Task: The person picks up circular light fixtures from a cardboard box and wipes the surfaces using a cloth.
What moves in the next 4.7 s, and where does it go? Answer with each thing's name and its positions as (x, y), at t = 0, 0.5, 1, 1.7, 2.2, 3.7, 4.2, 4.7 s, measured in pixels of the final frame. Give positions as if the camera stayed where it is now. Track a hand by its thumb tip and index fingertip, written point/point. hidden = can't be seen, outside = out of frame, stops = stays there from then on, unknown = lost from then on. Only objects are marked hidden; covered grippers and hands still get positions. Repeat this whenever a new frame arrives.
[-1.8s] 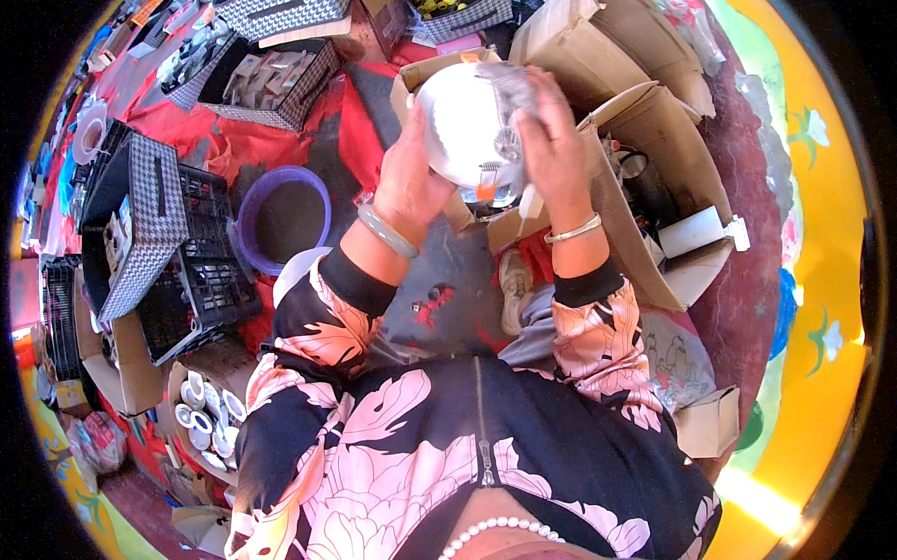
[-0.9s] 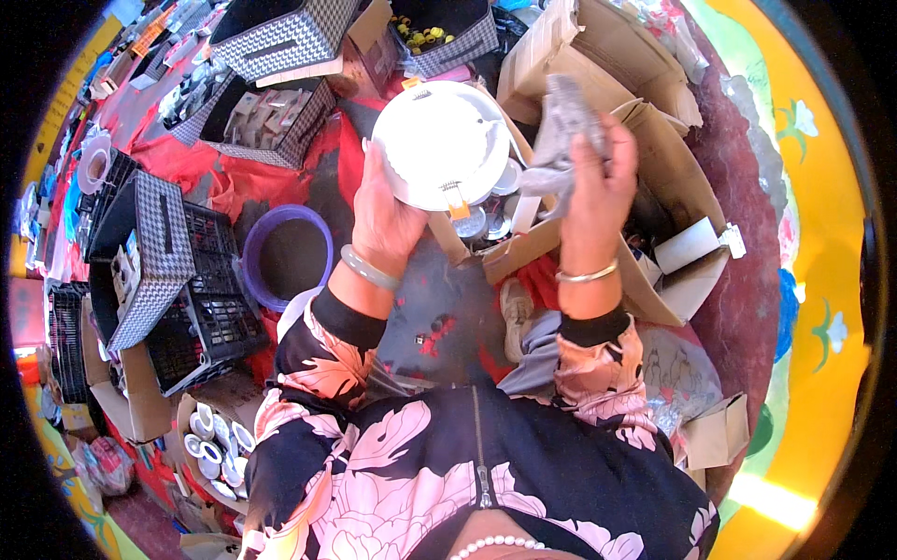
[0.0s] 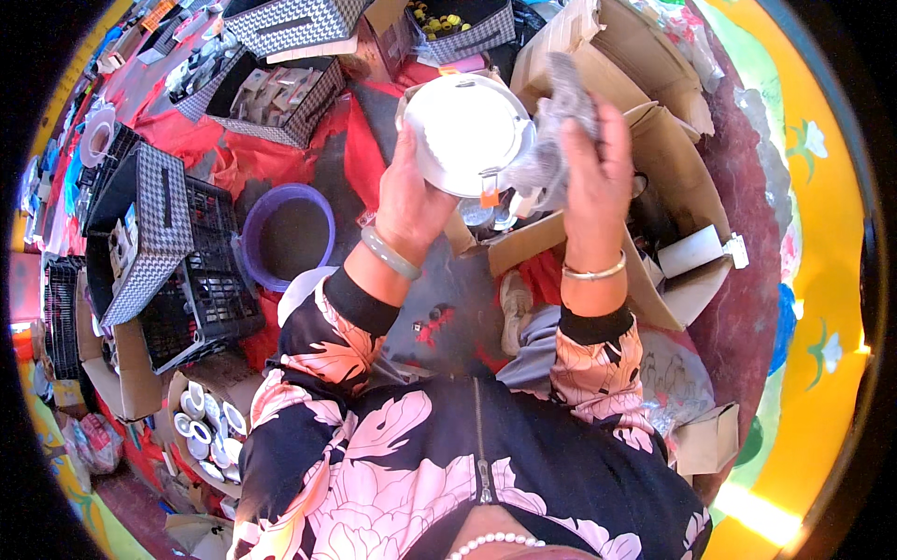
white round downlight with orange clips and cable: (465, 134) (449, 119) (477, 134) (486, 154) (498, 145) (463, 138) (479, 163) (461, 135)
grey cleaning cloth: (555, 140) (461, 143) (636, 157) (524, 125) (630, 149) (634, 139) (578, 143) (441, 138)
left hand: (404, 119)/(448, 102) (386, 116)/(437, 103) (398, 112)/(442, 95) (421, 121)/(464, 110) (434, 129)/(475, 122) (396, 113)/(440, 101) (444, 141)/(471, 124) (400, 121)/(443, 106)
right hand: (564, 123)/(571, 99) (445, 199)/(417, 168) (678, 149)/(671, 127) (548, 152)/(549, 114) (669, 139)/(666, 113) (665, 141)/(681, 123) (647, 127)/(643, 103) (462, 178)/(443, 157)

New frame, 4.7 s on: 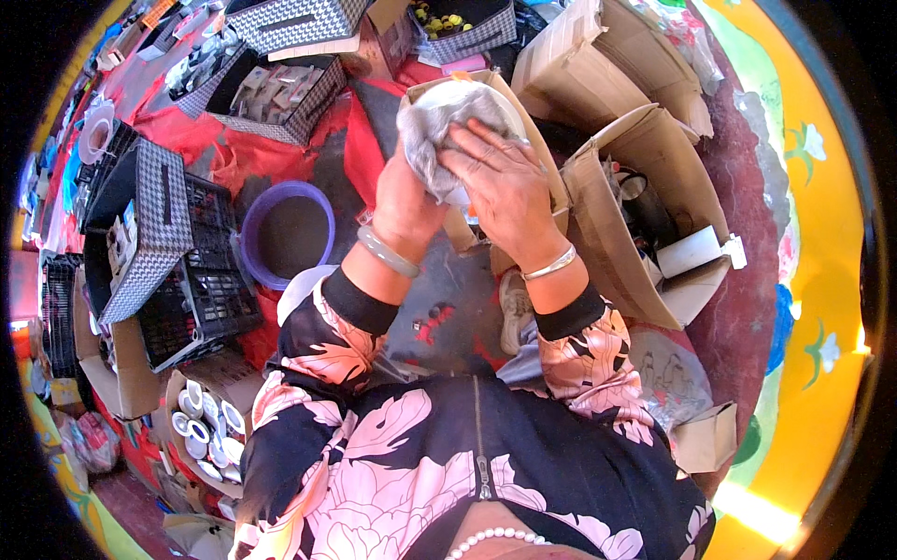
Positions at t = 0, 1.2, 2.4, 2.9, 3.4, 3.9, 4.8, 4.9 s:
white round downlight with orange clips and cable: (465, 133) (482, 150) (483, 133) (401, 100) (402, 102) (435, 108) (497, 108) (457, 124)
grey cleaning cloth: (446, 136) (560, 136) (462, 123) (546, 141) (464, 192) (593, 137) (572, 142) (532, 131)
left hand: (404, 119)/(447, 105) (413, 119)/(459, 111) (439, 131)/(461, 114) (331, 108)/(372, 76) (334, 113)/(371, 81) (358, 98)/(404, 74) (396, 105)/(448, 112) (371, 100)/(464, 92)
right hand: (467, 176)/(448, 155) (580, 137)/(579, 116) (501, 156)/(476, 111) (575, 166)/(550, 122) (499, 186)/(478, 175) (616, 128)/(604, 110) (583, 155)/(579, 121) (522, 178)/(514, 146)

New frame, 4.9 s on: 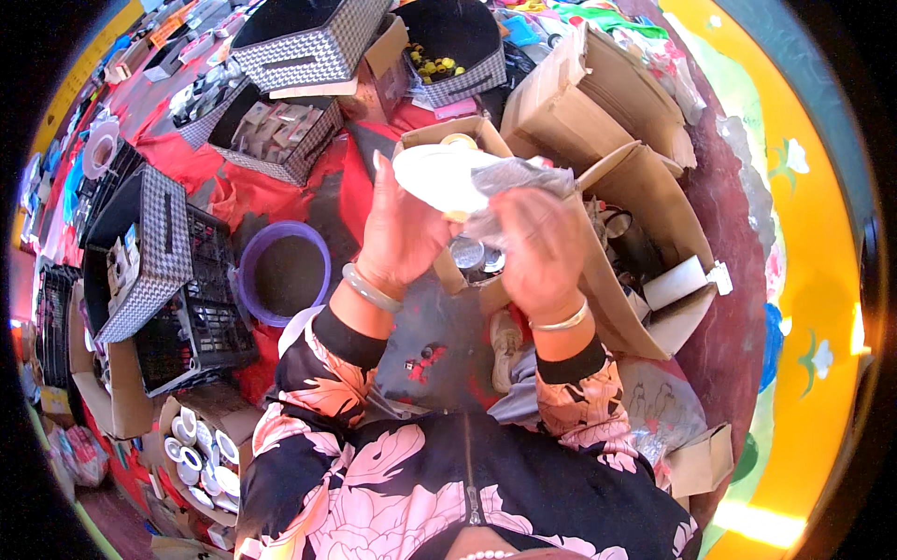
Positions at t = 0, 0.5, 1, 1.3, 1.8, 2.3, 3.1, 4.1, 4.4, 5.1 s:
white round downlight with orange clips and cable: (448, 178) (430, 181) (457, 220) (446, 192) (466, 205) (470, 221) (478, 248) (421, 190) (410, 176) (402, 203)
grey cleaning cloth: (516, 185) (611, 207) (461, 170) (424, 236) (430, 234) (607, 191) (551, 179) (428, 222) (447, 230) (562, 204)
left hand: (371, 152)/(455, 145) (347, 160)/(407, 135) (401, 171)/(457, 155) (368, 156)/(434, 147) (402, 169)/(450, 164) (418, 201)/(458, 177) (439, 213)/(475, 202) (386, 173)/(427, 159) (360, 167)/(386, 147) (340, 153)/(396, 145)
right hand: (507, 228)/(500, 199) (632, 206)/(640, 177) (459, 220)/(457, 164) (466, 263)/(427, 260) (461, 253)/(435, 259) (646, 182)/(628, 157) (555, 174)/(544, 162) (426, 259)/(406, 237) (467, 250)/(457, 230) (597, 184)/(564, 164)

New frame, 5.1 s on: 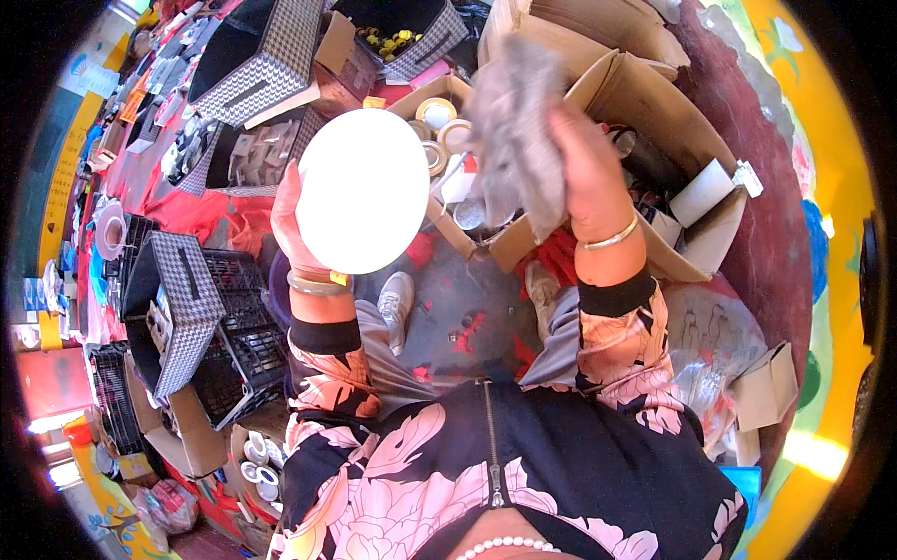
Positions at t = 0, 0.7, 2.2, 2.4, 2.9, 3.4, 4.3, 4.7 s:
white round downlight with orange clips and cable: (363, 190) (382, 159) (385, 125) (359, 111) (330, 116) (342, 212) (338, 174) (332, 194)
grey cleaning cloth: (519, 137) (451, 229) (438, 233) (455, 246) (445, 239) (459, 207) (415, 204) (471, 200)
left hand: (287, 167)/(339, 138) (278, 167)/(343, 129) (380, 157)/(410, 137) (365, 148)/(388, 124) (326, 146)/(351, 117) (366, 148)/(383, 123) (340, 149)/(356, 127) (376, 143)/(392, 109)
right hand: (547, 103)/(508, 95) (433, 193)/(428, 199) (418, 201)/(415, 207) (435, 206)/(423, 211) (435, 231)/(419, 211) (470, 156)/(462, 153) (428, 213)/(411, 161) (473, 159)/(447, 155)

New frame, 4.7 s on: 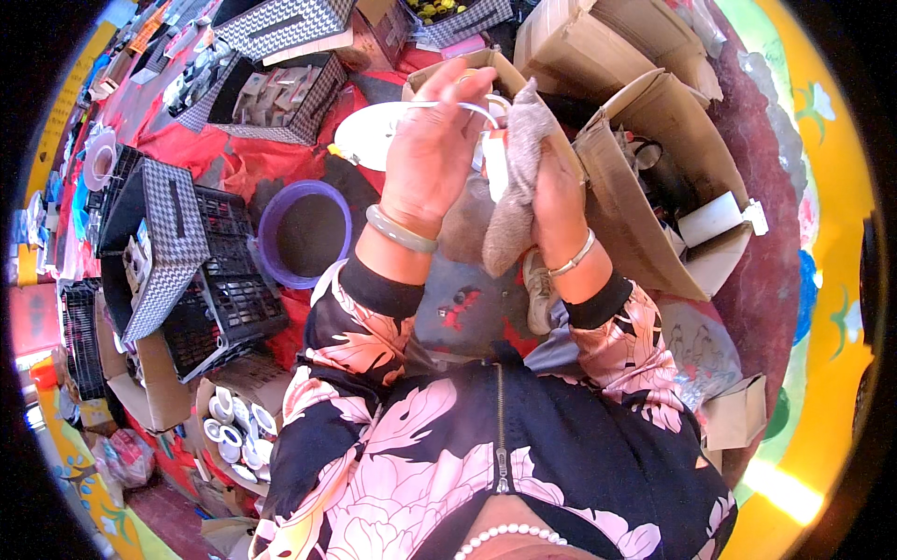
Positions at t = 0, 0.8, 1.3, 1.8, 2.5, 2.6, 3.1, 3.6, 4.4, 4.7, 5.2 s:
white round downlight with orange clips and cable: (378, 136) (393, 165) (409, 165) (416, 178) (401, 155) (405, 157) (411, 139) hidden hidden hidden hidden
grey cleaning cloth: (519, 175) (589, 149) (489, 147) (526, 147) (486, 138) (492, 135) (546, 173) (499, 163) (552, 121) (464, 140) (467, 124)
left hand: (445, 92)/(463, 63) (472, 100)/(495, 101) (471, 122)/(489, 122) (482, 113)/(511, 127) (451, 106)/(476, 94) (465, 110)/(491, 98) (453, 114)/(474, 107) (464, 101)/(500, 106) (446, 135)/(483, 143) (455, 140)/(480, 134) (468, 146)/(492, 141)
right hand: (530, 134)/(502, 124) (607, 112)/(581, 102) (496, 159)/(507, 127) (539, 118)/(542, 105) (482, 156)/(491, 130) (485, 155)/(495, 133) (564, 117)/(539, 117) (484, 161)/(500, 138) (570, 107)/(562, 91) (476, 163)/(486, 154) (480, 146)/(490, 123)

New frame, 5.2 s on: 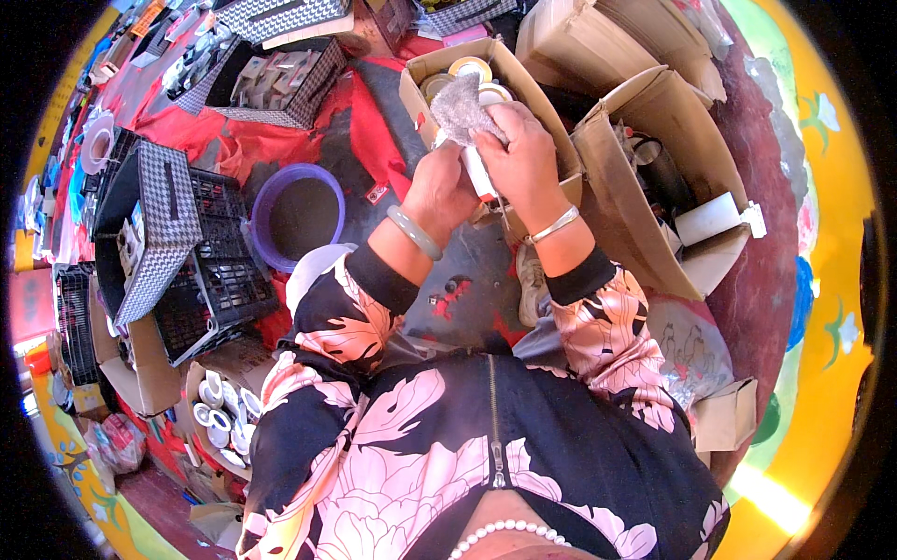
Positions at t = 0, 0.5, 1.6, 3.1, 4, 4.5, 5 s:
white round downlight with orange clips and cable: hidden hidden (408, 109) (442, 107) (470, 99) (466, 99) (477, 104)
grey cleaning cloth: (462, 109) (460, 117) hidden (591, 136) (580, 118) (620, 137) (591, 123)
left hand: (464, 133)/(488, 128) (461, 128)/(488, 124) (425, 87)/(469, 92) (370, 97)/(403, 75) (412, 122)/(414, 76) (404, 125)/(406, 74) (424, 126)/(423, 76)
right hand: (474, 133)/(486, 109) (478, 140)/(486, 121) (466, 157)/(479, 153) (619, 95)/(597, 96) (569, 106)/(586, 94) (665, 97)/(667, 83) (581, 106)/(589, 86)

